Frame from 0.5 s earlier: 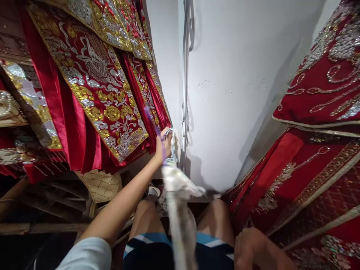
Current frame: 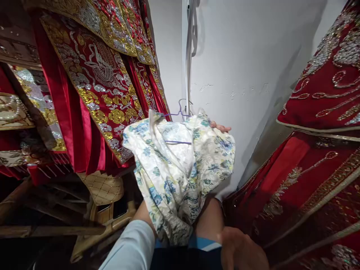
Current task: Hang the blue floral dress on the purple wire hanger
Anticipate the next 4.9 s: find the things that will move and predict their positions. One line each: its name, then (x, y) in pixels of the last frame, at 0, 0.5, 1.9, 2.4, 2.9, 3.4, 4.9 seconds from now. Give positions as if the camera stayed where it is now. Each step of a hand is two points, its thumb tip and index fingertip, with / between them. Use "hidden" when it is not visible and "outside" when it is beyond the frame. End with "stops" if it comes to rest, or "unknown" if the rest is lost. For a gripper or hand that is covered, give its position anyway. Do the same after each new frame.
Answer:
blue floral dress: (180, 190) (179, 180) (183, 169) (182, 175) (181, 168) (191, 167) (184, 212)
purple wire hanger: (171, 136) (183, 131) stops
right hand: (240, 233)/(208, 237) (209, 196)/(203, 199) (187, 151)/(191, 156) (190, 137)/(192, 143) (185, 155)/(189, 160) (193, 178)/(194, 187) (181, 200)/(179, 193)

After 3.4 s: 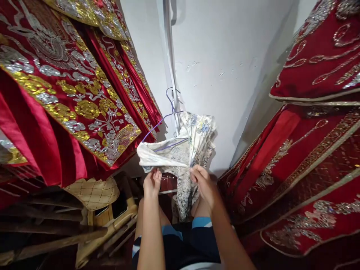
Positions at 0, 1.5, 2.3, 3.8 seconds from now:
blue floral dress: (186, 156) (185, 201) (177, 178) (174, 175)
left hand: (149, 162)/(152, 164) (184, 179)/(186, 170) unknown
right hand: (189, 167)/(192, 175) (180, 191)/(177, 184) (188, 144)/(181, 133) (194, 144)/(196, 144)

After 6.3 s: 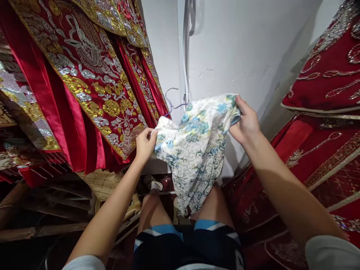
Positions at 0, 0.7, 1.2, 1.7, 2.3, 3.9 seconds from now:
blue floral dress: (194, 149) (152, 199) (182, 161) (183, 165) (183, 161) (194, 159)
purple wire hanger: (179, 107) (171, 153) (186, 119) (190, 126) stops
right hand: (238, 97)/(225, 104) (201, 166)/(200, 141) (210, 141)/(213, 119) (195, 174)/(197, 181) (197, 188)/(201, 199) (198, 170)/(199, 180)

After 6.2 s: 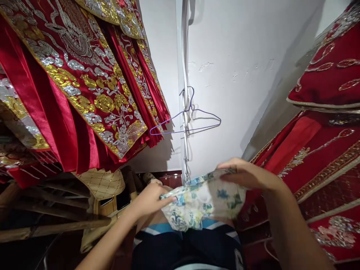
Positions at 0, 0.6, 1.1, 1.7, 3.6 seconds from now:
blue floral dress: (202, 201) (181, 179) (184, 174) (180, 168) (195, 164)
left hand: (178, 201)/(165, 206) (152, 169)/(139, 179) (152, 142)/(154, 140) (144, 144)/(149, 135) (160, 129)/(157, 136)
right hand: (222, 181)/(220, 182) (204, 146)/(201, 148) (219, 147)/(214, 148) (215, 151)/(212, 151) (243, 129)/(225, 139)

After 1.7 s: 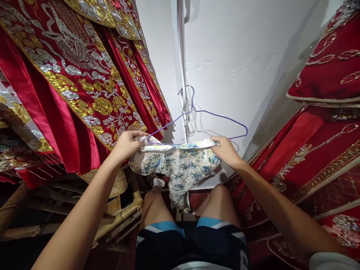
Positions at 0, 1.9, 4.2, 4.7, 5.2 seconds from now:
blue floral dress: (179, 167) (193, 162) hidden (179, 166) (179, 165)
purple wire hanger: (195, 124) (190, 117) (185, 124) stops
left hand: (143, 143)/(148, 135) (158, 128)/(156, 135) unknown
right hand: (214, 149)/(211, 149) (242, 126)/(224, 137) (200, 194)/(193, 197) (195, 175)/(195, 181) (195, 177)/(196, 180)

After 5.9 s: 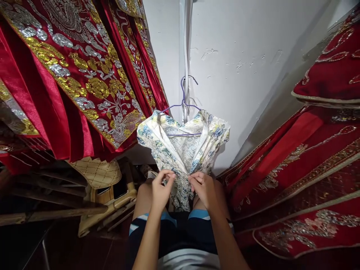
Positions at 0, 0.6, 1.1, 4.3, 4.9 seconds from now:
blue floral dress: (181, 154) (183, 151) (176, 149) (188, 203) (176, 165)
left hand: (174, 175)/(173, 175) (185, 179)/(184, 181) (187, 182)/(186, 183) (185, 184)/(191, 181) (143, 169)/(139, 174)
right hand: (187, 176)/(189, 182) (186, 172)/(187, 178) (189, 150)/(190, 156) unknown

